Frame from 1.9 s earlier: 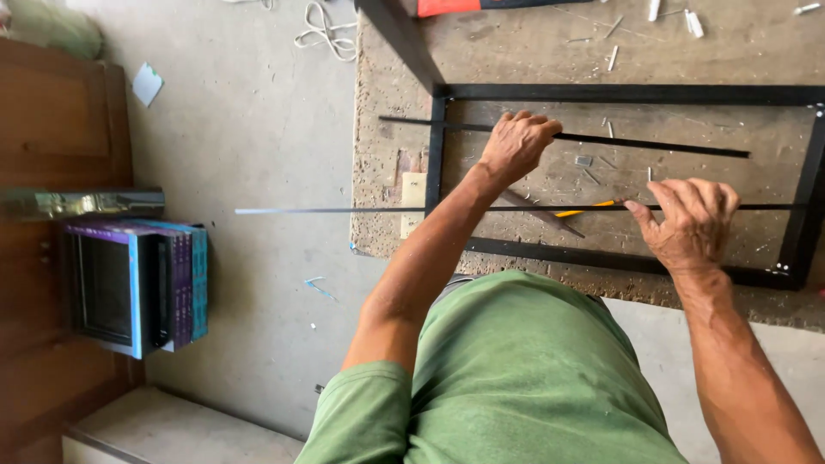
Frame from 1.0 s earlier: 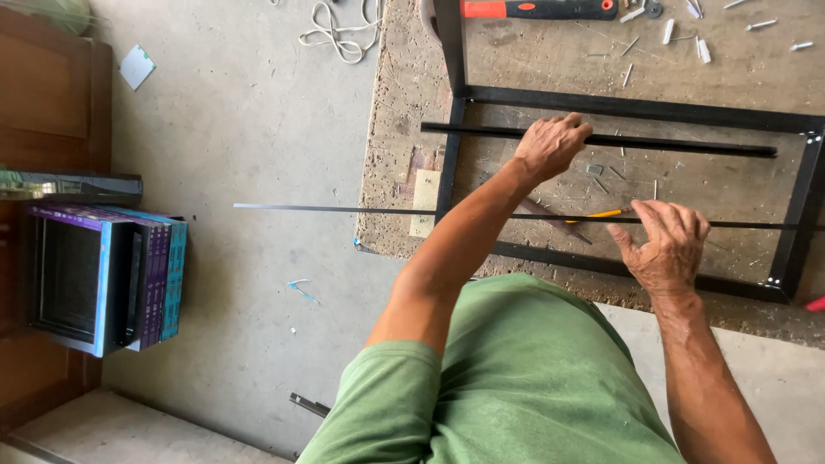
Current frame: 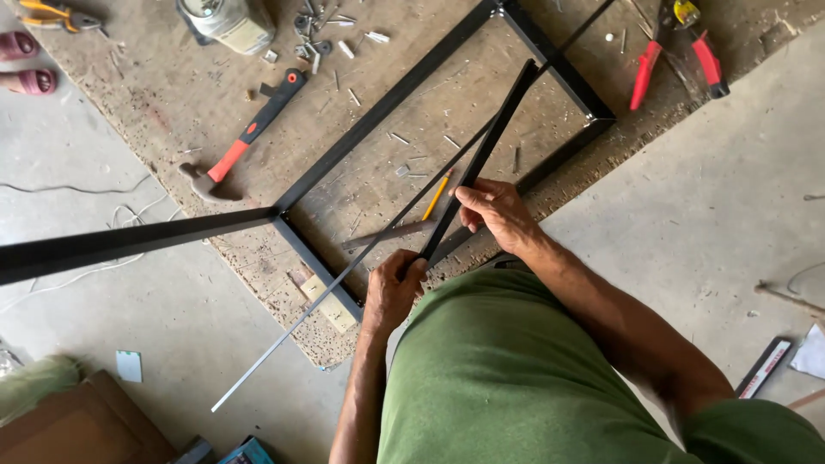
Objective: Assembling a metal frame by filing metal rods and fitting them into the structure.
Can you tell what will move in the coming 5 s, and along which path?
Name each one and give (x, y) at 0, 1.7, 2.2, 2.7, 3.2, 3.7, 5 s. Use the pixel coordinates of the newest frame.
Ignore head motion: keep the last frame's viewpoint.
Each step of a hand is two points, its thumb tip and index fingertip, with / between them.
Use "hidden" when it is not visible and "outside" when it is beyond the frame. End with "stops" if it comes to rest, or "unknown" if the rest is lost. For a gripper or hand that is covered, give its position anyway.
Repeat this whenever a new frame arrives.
short black metal rod: (467, 180) (231, 441) outside outside outside outside (416, 396)
short black metal rod: (470, 183) hidden hidden (723, 6) outside outside (384, 179)
left hand: (423, 263)/(425, 264) (299, 347)/(301, 345) (292, 387)/(292, 382) (289, 378)/(292, 381) (262, 415)/(259, 409) (275, 403)/(272, 405) (411, 381)/(406, 382)

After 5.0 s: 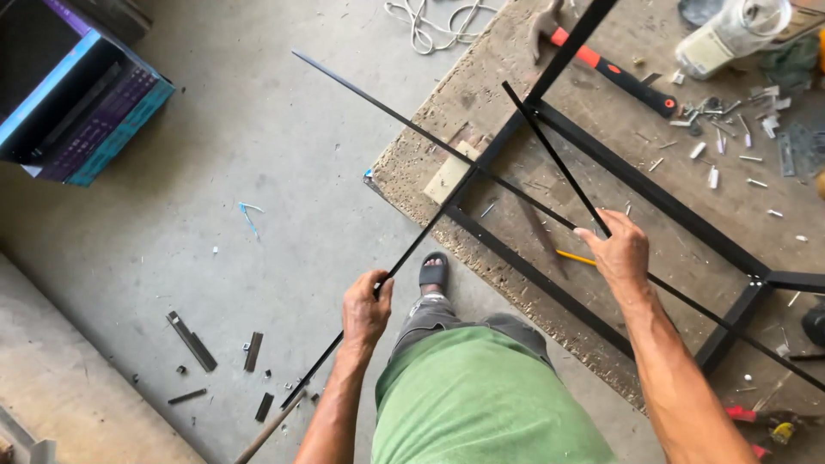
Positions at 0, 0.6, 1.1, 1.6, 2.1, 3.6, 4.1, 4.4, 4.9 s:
short black metal rod: (376, 289) (376, 304) (418, 237) stops
short black metal rod: (596, 217) (591, 222) (588, 221) (588, 218) (585, 218) (588, 226) (589, 225) (589, 224) (582, 226)
left hand: (391, 280)/(388, 275) (404, 271)/(401, 271) (440, 215)/(434, 216) (443, 209)/(438, 208) stops
right hand: (580, 233)/(595, 210) (586, 228)/(589, 222) (585, 229)/(588, 222) (584, 226)/(587, 220) (582, 227)/(586, 221) stops

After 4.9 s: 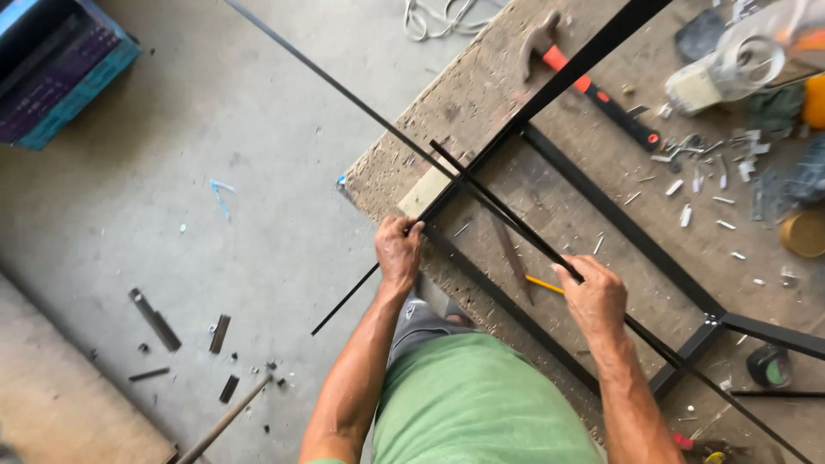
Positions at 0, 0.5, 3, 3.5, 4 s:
short black metal rod: (393, 251) (391, 253) (634, 114) (628, 43) (625, 13)
short black metal rod: (557, 258) (549, 267) outside outside outside
left hand: (422, 223)/(417, 224) (422, 224)/(417, 224) (644, 146)/(639, 146) (630, 75)/(629, 65) (611, 64)/(615, 46)
right hand: (557, 268)/(559, 259) (547, 274)/(550, 267) outside unknown

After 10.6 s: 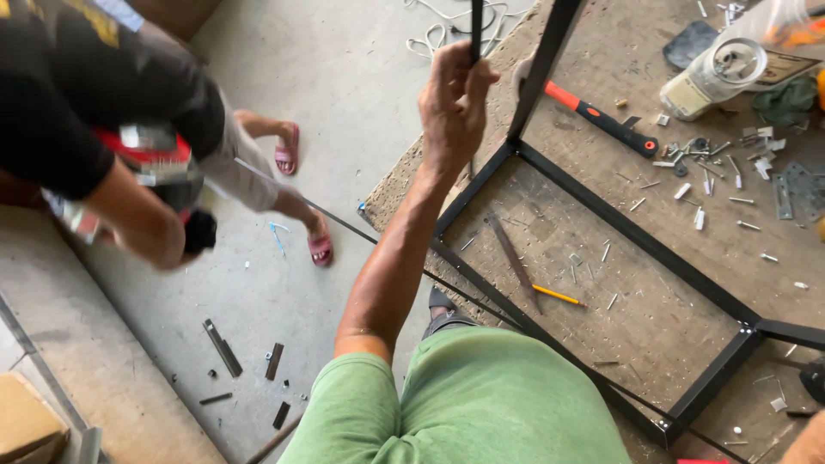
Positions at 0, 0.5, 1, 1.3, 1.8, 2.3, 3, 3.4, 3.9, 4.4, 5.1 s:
short black metal rod: (476, 45) (512, 51) (590, 97) (610, 114) (613, 145) (591, 241) (590, 343) (613, 372) (634, 368) (641, 373) (623, 346)
short black metal rod: hidden (690, 239) (617, 98) (628, 117) (619, 149) (591, 244) (590, 347) (614, 376) (633, 372) (640, 377) (621, 350)
left hand: (479, 66)/(479, 55) (510, 123)/(528, 112) (609, 186)/(621, 171) (615, 199)/(632, 176) (645, 245)/(668, 245) (677, 261)/(705, 272) (586, 350)/(578, 355) (612, 376)/(597, 380) (602, 353)/(597, 356) (613, 361)/(603, 363) (606, 343)/(586, 339)

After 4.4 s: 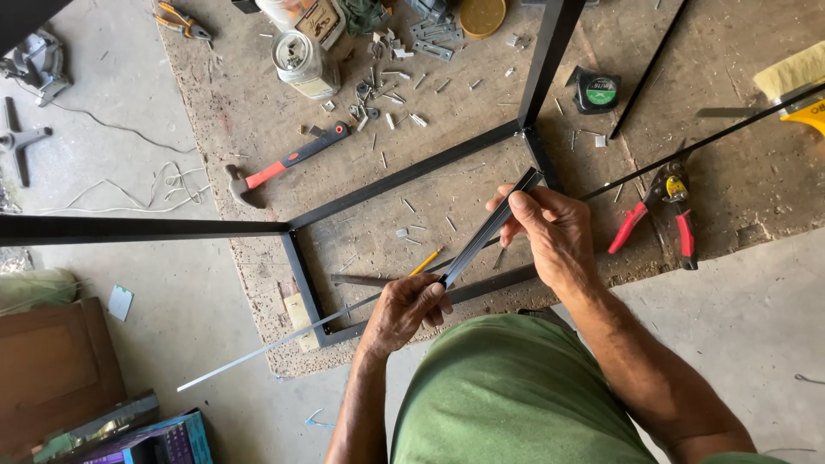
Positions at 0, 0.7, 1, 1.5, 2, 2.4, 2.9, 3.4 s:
short black metal rod: (447, 278) (416, 281) (400, 287) (387, 241) (393, 224) (415, 208) (422, 204) (422, 204)
short black metal rod: (451, 281) (419, 284) (403, 288) (388, 243) (395, 228) (416, 211) (423, 207) (423, 207)
left hand: (439, 287)/(448, 289) (421, 284)/(414, 295) (428, 285)/(416, 288) (393, 245)/(387, 240) (395, 229)/(389, 228) (420, 212)/(413, 207) (424, 212)/(418, 202) (422, 218)/(410, 204)
right hand: (514, 196)/(502, 189) (467, 264)/(470, 207) (464, 262)/(461, 238) (470, 221)/(467, 195) (499, 255)/(504, 241) (534, 294)/(534, 285) (538, 293)/(539, 286) (531, 290)/(531, 284)

